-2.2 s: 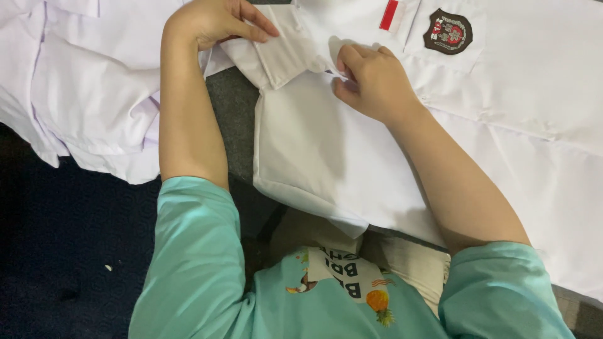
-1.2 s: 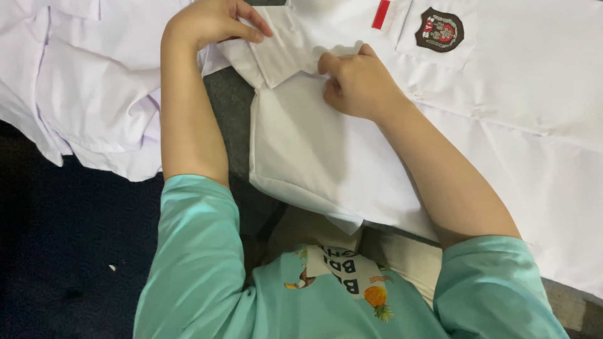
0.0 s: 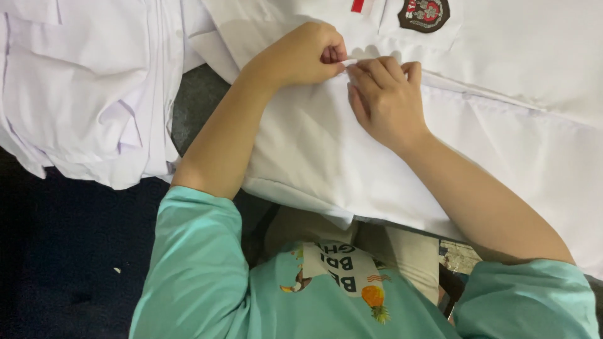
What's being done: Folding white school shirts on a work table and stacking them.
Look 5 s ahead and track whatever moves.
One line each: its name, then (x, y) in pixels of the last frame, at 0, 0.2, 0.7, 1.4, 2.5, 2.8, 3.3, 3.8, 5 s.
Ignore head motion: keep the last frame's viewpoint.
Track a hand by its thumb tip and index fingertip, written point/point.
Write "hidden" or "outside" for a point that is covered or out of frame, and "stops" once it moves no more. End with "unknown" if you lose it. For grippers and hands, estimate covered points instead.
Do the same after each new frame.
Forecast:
left hand: (341, 66)/(341, 71) (342, 64)/(342, 67) (345, 61)/(345, 65) (344, 58)/(347, 59) (342, 66)/(343, 68) (342, 69)/(344, 68) (346, 74)/(342, 66) (337, 76)/(335, 77) unknown
right hand: (353, 84)/(351, 69) (352, 81)/(352, 74) (347, 78)/(352, 75) (349, 80)/(345, 79) (348, 71)/(354, 77) (349, 71)/(352, 63) (355, 68)/(361, 76) (360, 71)/(361, 78) (403, 47)/(408, 39)

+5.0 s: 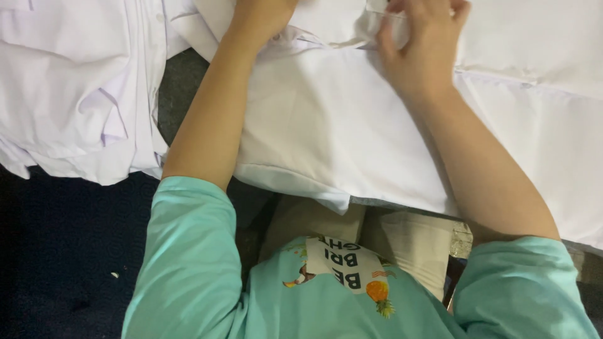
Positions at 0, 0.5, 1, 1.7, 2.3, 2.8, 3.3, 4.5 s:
right hand: (389, 23)/(393, 14) outside (429, 28)/(437, 15) (408, 64)/(407, 56) (402, 56)/(402, 51) (404, 57)/(402, 48) (409, 51)/(410, 45) (398, 59)/(399, 51)

